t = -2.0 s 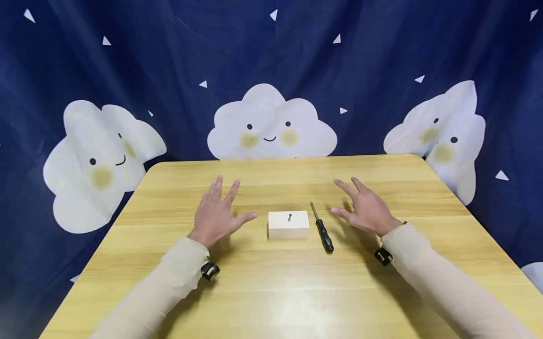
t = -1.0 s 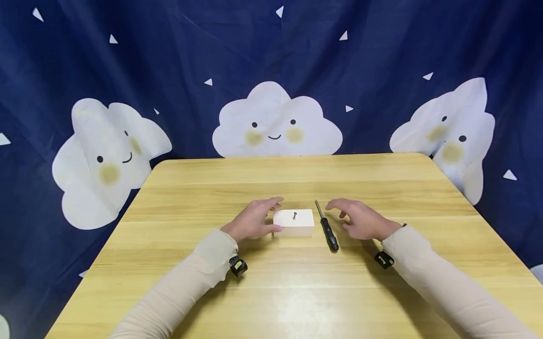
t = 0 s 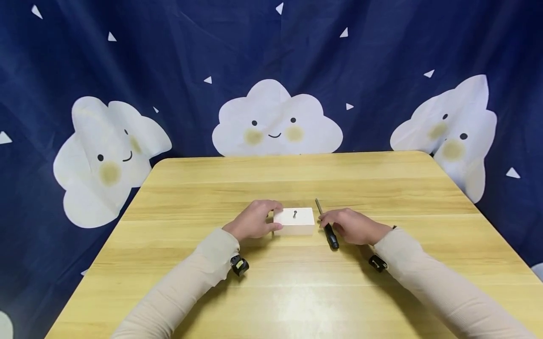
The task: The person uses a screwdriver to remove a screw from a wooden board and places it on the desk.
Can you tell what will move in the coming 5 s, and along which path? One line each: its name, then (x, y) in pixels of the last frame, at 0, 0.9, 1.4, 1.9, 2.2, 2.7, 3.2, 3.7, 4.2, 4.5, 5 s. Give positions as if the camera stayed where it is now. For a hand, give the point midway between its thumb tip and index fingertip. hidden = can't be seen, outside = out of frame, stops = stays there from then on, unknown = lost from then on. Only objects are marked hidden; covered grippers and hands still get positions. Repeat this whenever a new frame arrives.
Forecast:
black-handled screwdriver: (327, 226) (328, 224) (329, 221) (330, 214) (332, 211) (335, 206) (336, 198) (338, 188) (340, 181) (342, 178) (339, 174)
right hand: (327, 227) (328, 231) (327, 227) (331, 217) (332, 215) (338, 209) (333, 199) (334, 190) (338, 178) (343, 168) (340, 163)

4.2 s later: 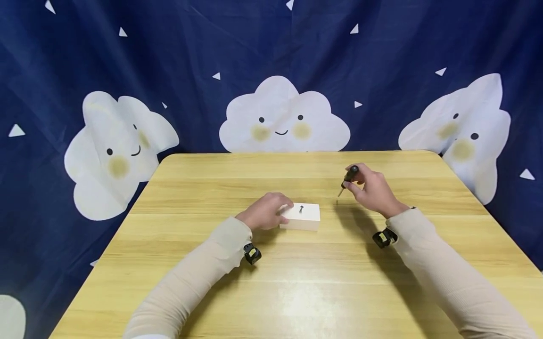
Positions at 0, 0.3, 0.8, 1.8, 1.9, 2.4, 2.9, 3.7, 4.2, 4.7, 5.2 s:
black-handled screwdriver: (348, 180) (349, 176) (347, 173) (335, 169) (333, 169) (327, 169) (322, 171) (318, 172) (315, 175) (311, 176) (309, 175)
right hand: (346, 176) (351, 166) (348, 162) (337, 157) (336, 157) (329, 157) (326, 159) (320, 159) (315, 161) (307, 159) (306, 158)

